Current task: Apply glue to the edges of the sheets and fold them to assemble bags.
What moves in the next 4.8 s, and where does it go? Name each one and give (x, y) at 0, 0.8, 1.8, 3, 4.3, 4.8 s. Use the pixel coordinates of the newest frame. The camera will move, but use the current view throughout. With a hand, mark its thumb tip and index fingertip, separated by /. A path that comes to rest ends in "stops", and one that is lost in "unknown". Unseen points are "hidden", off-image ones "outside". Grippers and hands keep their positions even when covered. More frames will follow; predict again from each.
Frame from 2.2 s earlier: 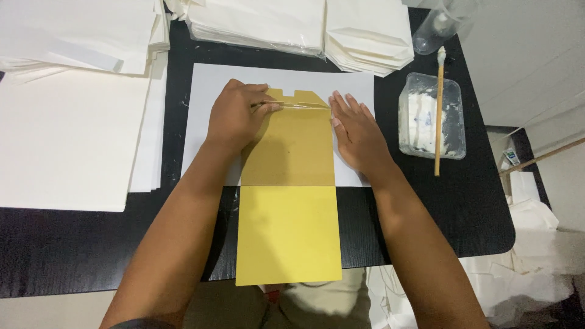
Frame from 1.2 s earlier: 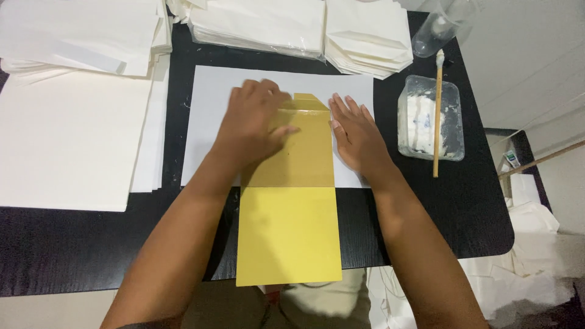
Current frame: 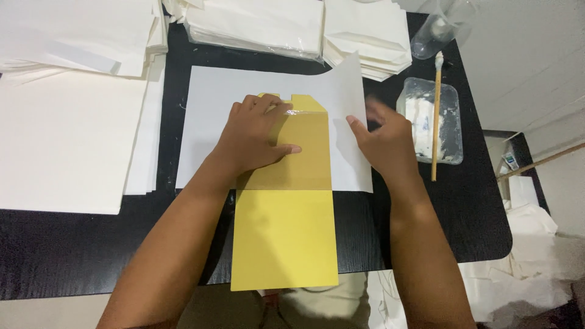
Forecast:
white paper sheet: (277, 128) (254, 128) (255, 127) (261, 139) (263, 141) (266, 138)
left hand: (297, 150)/(289, 109) (293, 153)/(287, 108) (292, 153)/(287, 112) (335, 200)/(343, 172) (339, 130)/(338, 99) (303, 198)/(305, 186)
right hand: (350, 118)/(369, 101) (298, 122)/(307, 134) (304, 212)/(323, 178) (314, 234)/(328, 201) (313, 231)/(329, 199) (316, 228)/(331, 195)

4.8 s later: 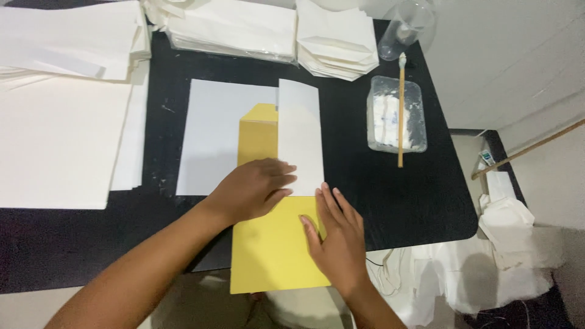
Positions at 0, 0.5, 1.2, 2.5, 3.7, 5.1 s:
white paper sheet: (254, 138) (260, 137) (261, 138) (263, 137) (288, 135) (287, 131)
left hand: (290, 193)/(293, 182) (297, 191)/(301, 176) (224, 99)/(208, 74) (204, 130)/(203, 138) (287, 136)/(281, 148) (298, 162)/(286, 138)
right hand: (304, 221)/(317, 190) (296, 139)/(296, 117) (283, 114)/(291, 93) (283, 114)/(292, 93) (298, 104)/(296, 90) (250, 131)/(249, 107)

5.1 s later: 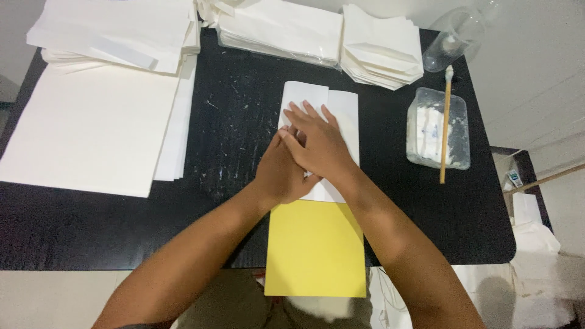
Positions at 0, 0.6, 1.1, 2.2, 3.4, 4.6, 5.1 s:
left hand: (328, 171)/(316, 146) (332, 176)/(321, 143) (338, 178)/(323, 139) (321, 154)/(328, 132) (312, 138)/(303, 108) (308, 157)/(299, 124) (313, 190)/(301, 153)
right hand: (282, 136)/(283, 111) (276, 103)/(288, 86) (346, 208)/(355, 175) (336, 212)/(330, 185) stops

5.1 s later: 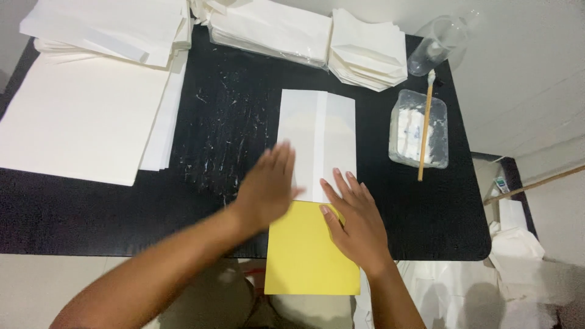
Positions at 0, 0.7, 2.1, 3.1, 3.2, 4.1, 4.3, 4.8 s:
white paper sheet: (316, 145) (313, 146) (295, 147) (294, 140) stops
long wooden glue brush: (426, 125) (426, 125) (426, 125) (419, 122) (428, 121) (512, 106) stops
left hand: (304, 188)/(293, 152) (329, 105)/(317, 83) (332, 175)/(331, 148) (322, 172)/(325, 143) (321, 173)/(324, 145) (322, 173)/(325, 149) stops
right hand: (322, 208)/(320, 182) (322, 209)/(327, 177) (326, 209)/(331, 177) (420, 137)/(409, 129) (421, 116)/(417, 109) (463, 103)/(464, 99) (462, 106)/(463, 99) (467, 107)/(466, 101)

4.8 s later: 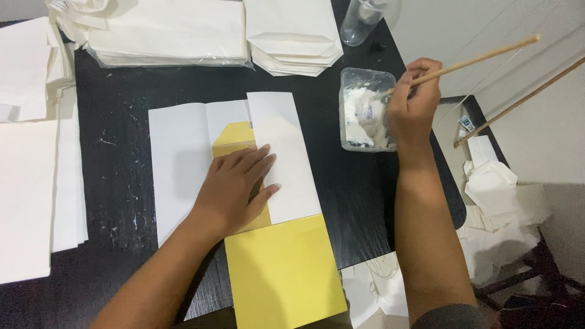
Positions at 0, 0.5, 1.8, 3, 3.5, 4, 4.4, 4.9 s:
long wooden glue brush: (453, 68) (451, 66) (474, 72) (235, 135) (262, 132) (244, 150) (244, 146) (240, 142)
left hand: (275, 188)/(272, 159) (275, 187)/(272, 158) (280, 188)/(254, 144) (227, 157)/(229, 136) (198, 189)/(199, 188) (201, 187)/(197, 177) (219, 160)/(227, 141) (237, 153)/(228, 125)
right hand: (409, 76)/(407, 69) (404, 77)/(403, 69) (446, 65)/(447, 62) (186, 179)/(182, 162) (280, 169)/(258, 126) (195, 188)/(189, 179) stops

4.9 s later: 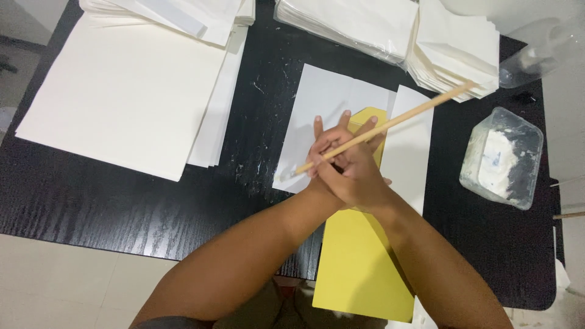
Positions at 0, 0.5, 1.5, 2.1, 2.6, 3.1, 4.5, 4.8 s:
long wooden glue brush: (377, 131) (387, 128) (378, 111) (391, 124) (396, 118) (397, 90) (345, 143) (505, 107)
left hand: (360, 139)/(357, 110) (379, 146)/(386, 117) (380, 193)/(371, 152) (310, 157)/(326, 128) (320, 145)/(324, 127) (374, 190)/(363, 139) (304, 167)/(304, 161) (394, 193)/(387, 136)
right hand: (317, 154)/(317, 143) (321, 152)/(323, 142) (317, 142)/(315, 127) (318, 139)/(318, 128) (320, 138)/(319, 125) (324, 123)/(325, 109) (330, 139)/(335, 131) (457, 108)/(465, 102)

